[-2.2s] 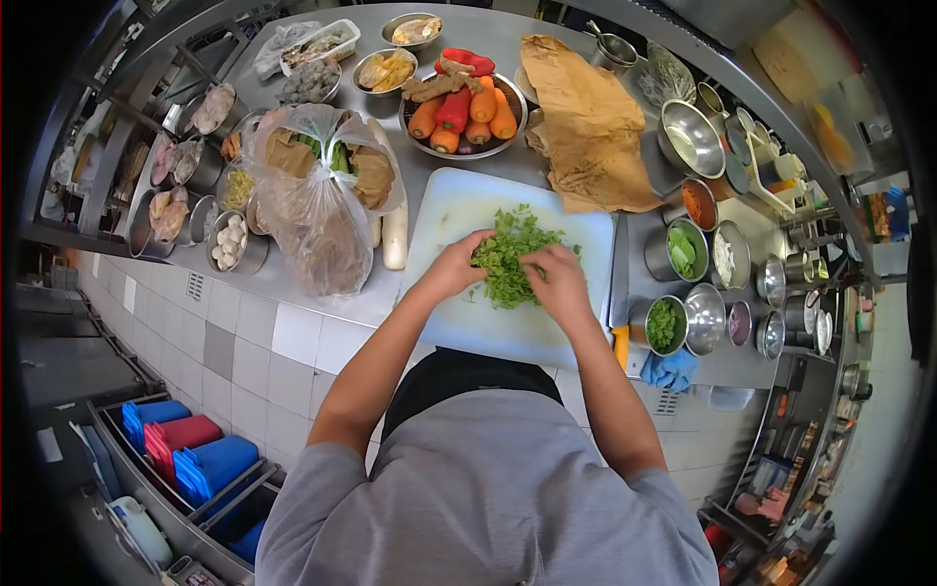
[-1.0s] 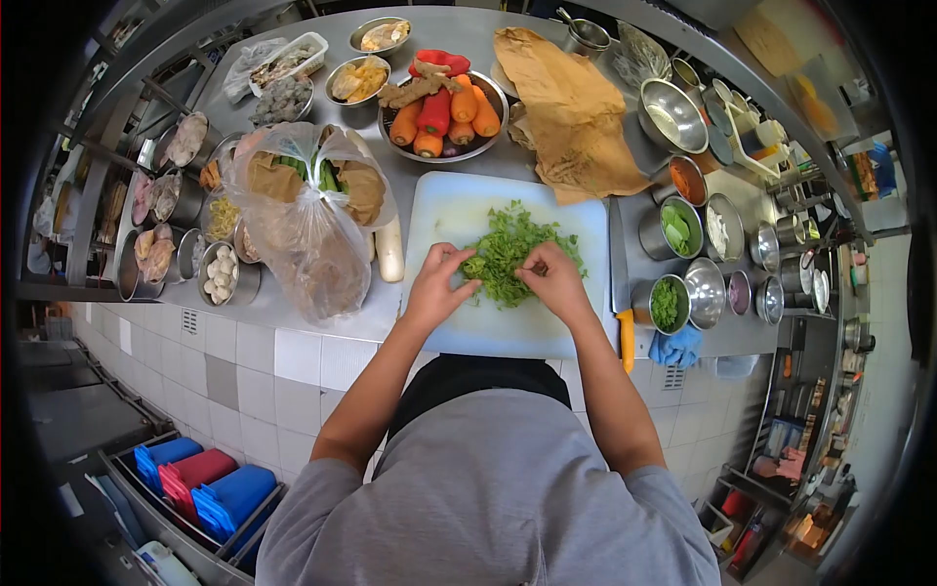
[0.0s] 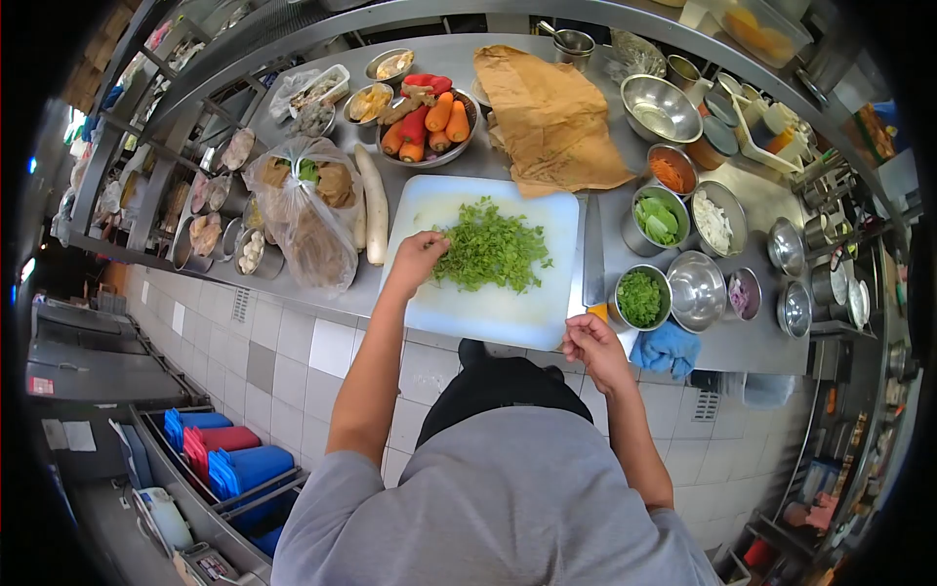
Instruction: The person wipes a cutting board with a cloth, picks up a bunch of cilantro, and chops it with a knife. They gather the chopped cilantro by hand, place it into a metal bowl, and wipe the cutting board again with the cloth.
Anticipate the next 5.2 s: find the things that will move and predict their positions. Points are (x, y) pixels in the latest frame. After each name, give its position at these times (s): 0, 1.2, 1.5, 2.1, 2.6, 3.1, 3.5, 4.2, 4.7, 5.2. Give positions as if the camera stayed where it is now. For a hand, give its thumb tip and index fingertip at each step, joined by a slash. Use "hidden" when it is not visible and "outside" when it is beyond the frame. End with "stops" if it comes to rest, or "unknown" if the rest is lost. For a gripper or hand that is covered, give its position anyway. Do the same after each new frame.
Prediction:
chopped cilantro: (490, 248) (481, 248) (467, 246) (468, 254) (474, 253) (463, 252) (480, 254) (462, 248) (480, 250) (454, 252)
left hand: (448, 243)/(446, 246) (439, 248)/(456, 227) (512, 263)/(516, 231) (460, 222)/(467, 204) (449, 241)/(451, 219) (433, 225)/(434, 213) (454, 237)/(458, 229) (500, 319)/(502, 303) (462, 266)/(466, 245) (438, 217)/(438, 203)
right hand: (572, 329)/(567, 323) (543, 327)/(536, 330) (541, 336)/(534, 339) (537, 333)/(530, 336) (541, 340)/(534, 343) (541, 335)/(535, 338) (531, 335)/(525, 336) (517, 304)/(498, 312) (522, 328)/(512, 331) (539, 325)/(530, 329)

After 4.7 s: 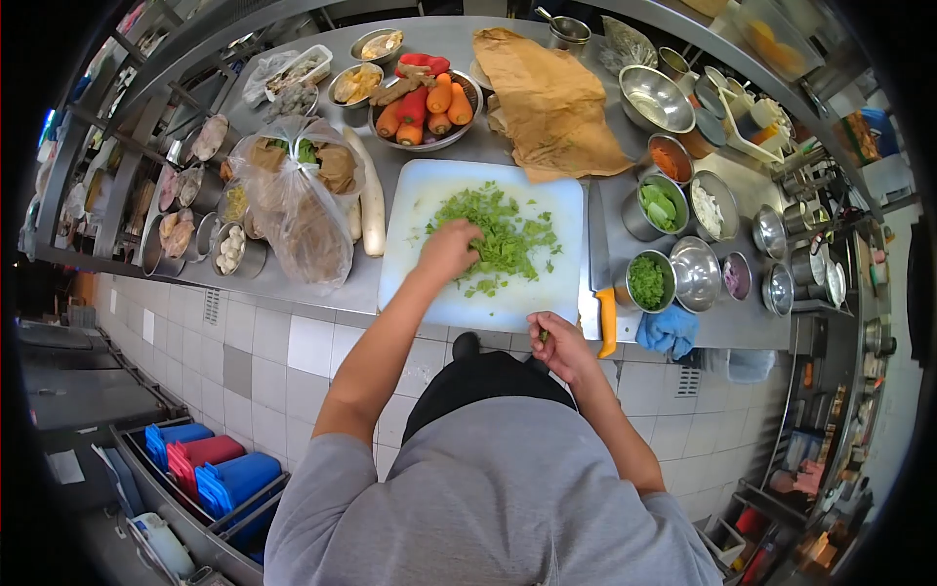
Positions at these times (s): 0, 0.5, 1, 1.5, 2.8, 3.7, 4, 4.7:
left hand: (475, 254)/(478, 232) (465, 204)/(464, 188) (443, 235)/(441, 229) (453, 244)/(458, 235) (437, 203)/(441, 198) (479, 271)/(476, 268) (509, 300)/(501, 292) (483, 207)/(478, 198)
right hand: (542, 316)/(531, 320) (559, 312)/(549, 317) (558, 312)/(550, 314) (544, 311)/(536, 315) (533, 313)/(524, 312) (532, 300)/(518, 305) (533, 304)/(522, 311) (562, 317)/(552, 323)

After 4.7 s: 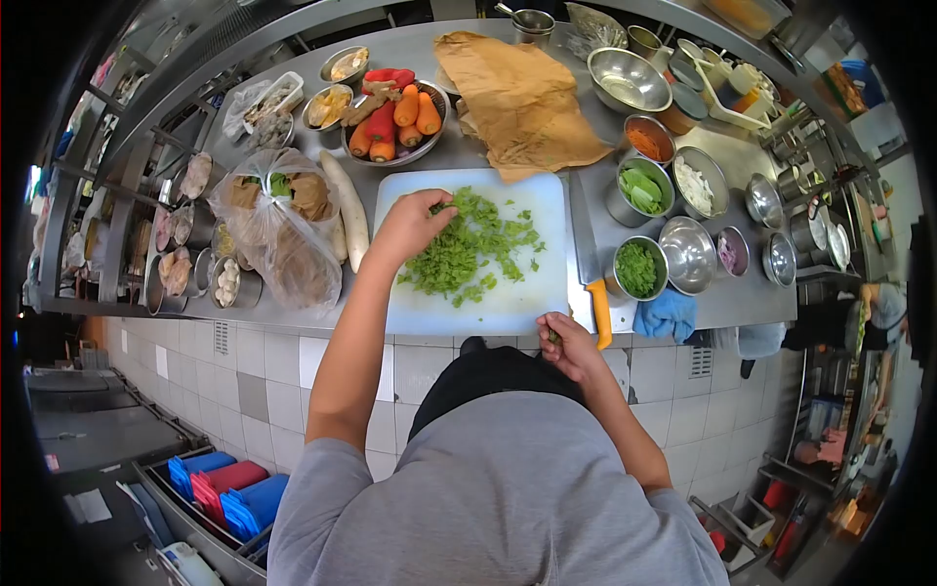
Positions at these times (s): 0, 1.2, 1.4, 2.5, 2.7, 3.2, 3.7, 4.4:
left hand: (453, 216)/(448, 207) (500, 326)/(480, 320) (458, 316)/(444, 304) (428, 268)/(419, 241) (443, 279)/(439, 261) (506, 232)/(482, 190) (455, 272)/(448, 229) (452, 227)/(458, 202)
right hand: (549, 315)/(540, 322) (513, 303)/(500, 309) (520, 299)/(510, 303) (548, 295)/(539, 295) (513, 298)/(506, 294) (524, 277)/(517, 273) (550, 286)/(551, 274) (486, 227)/(488, 199)

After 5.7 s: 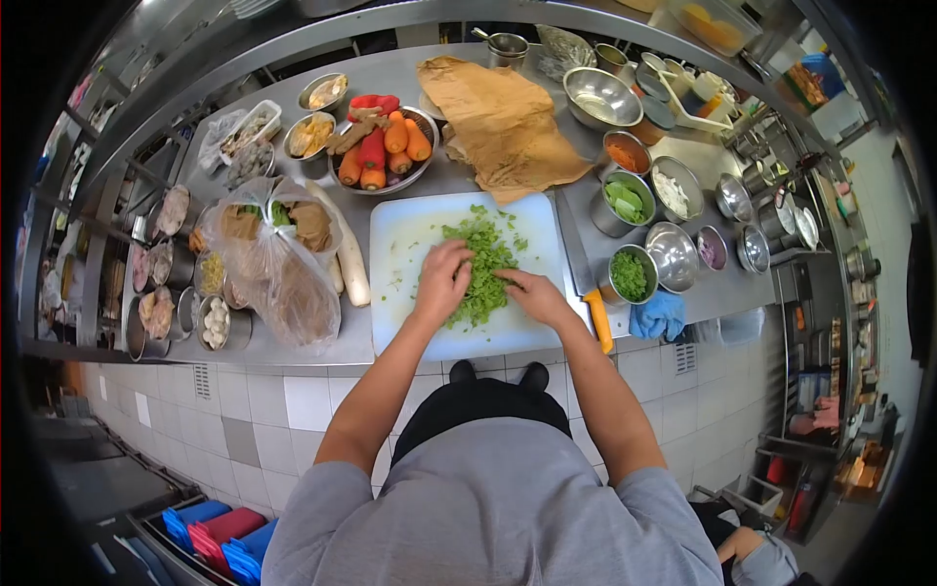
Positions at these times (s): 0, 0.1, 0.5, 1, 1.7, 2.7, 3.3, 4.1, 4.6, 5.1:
chopped cilantro: (482, 270) (478, 272) (477, 276) (499, 265) (509, 257) (483, 255) (497, 283) (475, 267) stops
small metal bowl of chopped greens: (630, 275) (630, 275) (630, 275) (630, 275) (630, 275) (637, 277) (456, 209) (416, 221) stops
left hand: (468, 264)/(466, 246) (475, 243)/(467, 225) (516, 267)/(516, 256) (494, 322)/(484, 262) (468, 242)/(463, 229) (489, 287)/(468, 259) (498, 279)/(499, 263) (476, 283)/(465, 262) (443, 297)/(429, 267) (461, 288)/(456, 262)
right hand: (511, 287)/(507, 265) (513, 290)/(509, 272) (591, 352)/(582, 351) (616, 435)/(615, 433) (822, 295)/(820, 299) (636, 312)/(644, 307) (480, 244)/(487, 232) (487, 283)/(471, 252) (505, 264)/(488, 214) (507, 265)/(494, 241)

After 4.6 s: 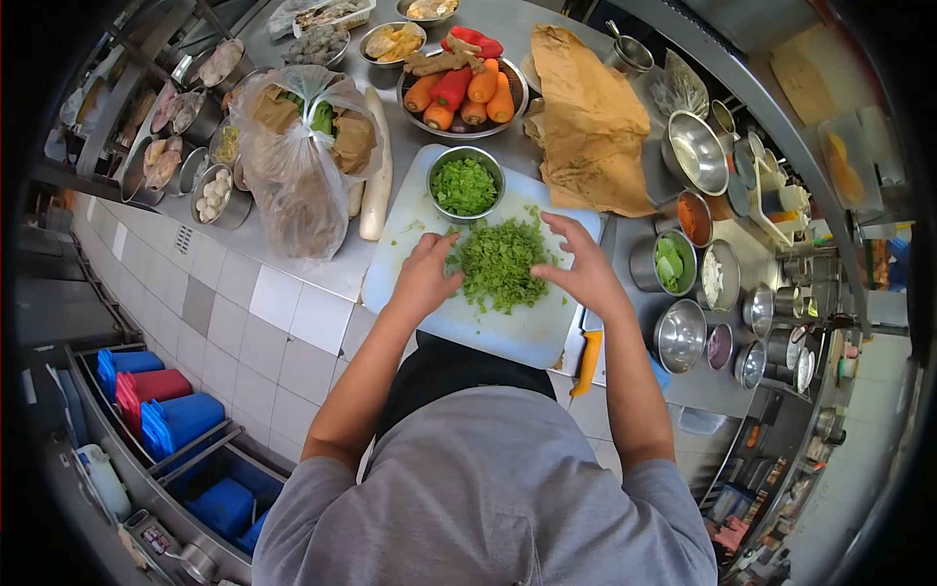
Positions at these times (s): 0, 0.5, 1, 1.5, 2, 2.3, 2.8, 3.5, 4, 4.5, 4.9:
small metal bowl of chopped greens: (466, 185) (466, 185) (466, 185) (466, 185) (466, 185) (466, 185) (466, 185) (466, 185) (466, 185) (468, 190) (456, 211)
left hand: (456, 275)/(456, 237) (479, 274)/(486, 246) (454, 279)/(461, 245) (468, 266)/(469, 247) (451, 263)/(451, 255) (472, 265)/(483, 233) (487, 276)/(503, 250) (470, 278)/(474, 233) (476, 274)/(484, 247) (461, 230)/(448, 217) (450, 252)/(437, 239)
right hand: (535, 277)/(545, 218) (535, 276)/(534, 245) (535, 278)/(540, 229) (509, 278)/(514, 240) (539, 257)/(537, 239) (550, 262)/(550, 249) (527, 309)/(535, 281) (533, 285)/(538, 233) (490, 289)/(499, 232) (514, 257)/(517, 223) (467, 214)/(461, 184)

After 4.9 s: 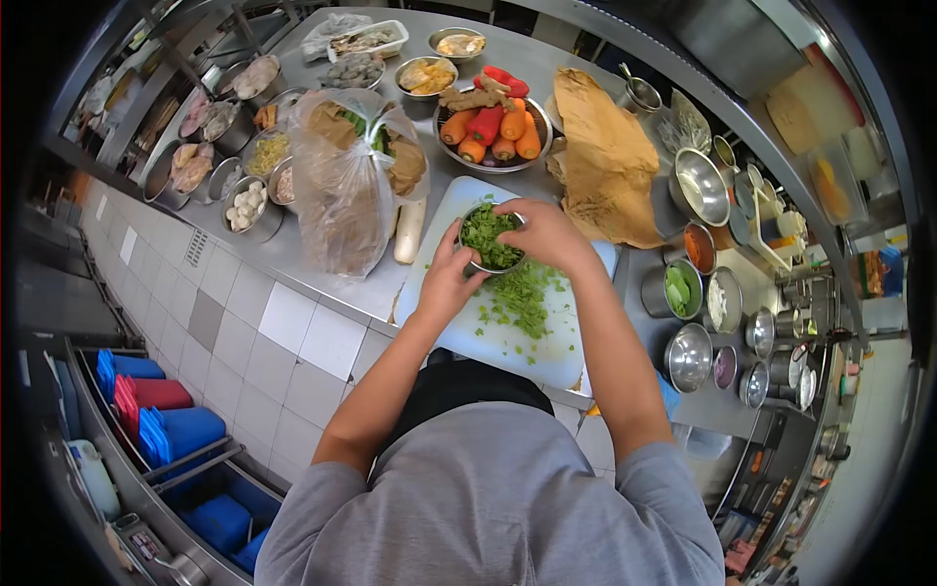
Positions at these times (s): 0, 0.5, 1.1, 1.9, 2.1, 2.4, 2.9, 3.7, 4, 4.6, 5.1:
chopped cilantro: (520, 293) (519, 288) (519, 288) (523, 304) (528, 296) (537, 298) (519, 295) (536, 289) (528, 291) (519, 287) (494, 216)
small metal bowl of chopped greens: (492, 237) (488, 234) (483, 218) stops
left hand: (486, 275)/(476, 262) (476, 269)/(466, 258) (460, 273)/(449, 251) (517, 331)/(509, 272) (515, 332)/(507, 271) (534, 322)/(535, 271) (511, 306)/(511, 279) (483, 316)/(476, 281) (496, 339)/(496, 276) (483, 301)/(486, 291) (463, 266)/(440, 223)
right hand: (507, 239)/(501, 212) (545, 249)/(539, 231) (568, 271)/(568, 258) (515, 275)/(510, 250) (555, 299)/(566, 271) (536, 308)/(558, 271) (505, 318)/(524, 264) (584, 246)/(562, 249) (533, 336)/(567, 278) (518, 301)/(520, 286) (488, 219)/(497, 207)

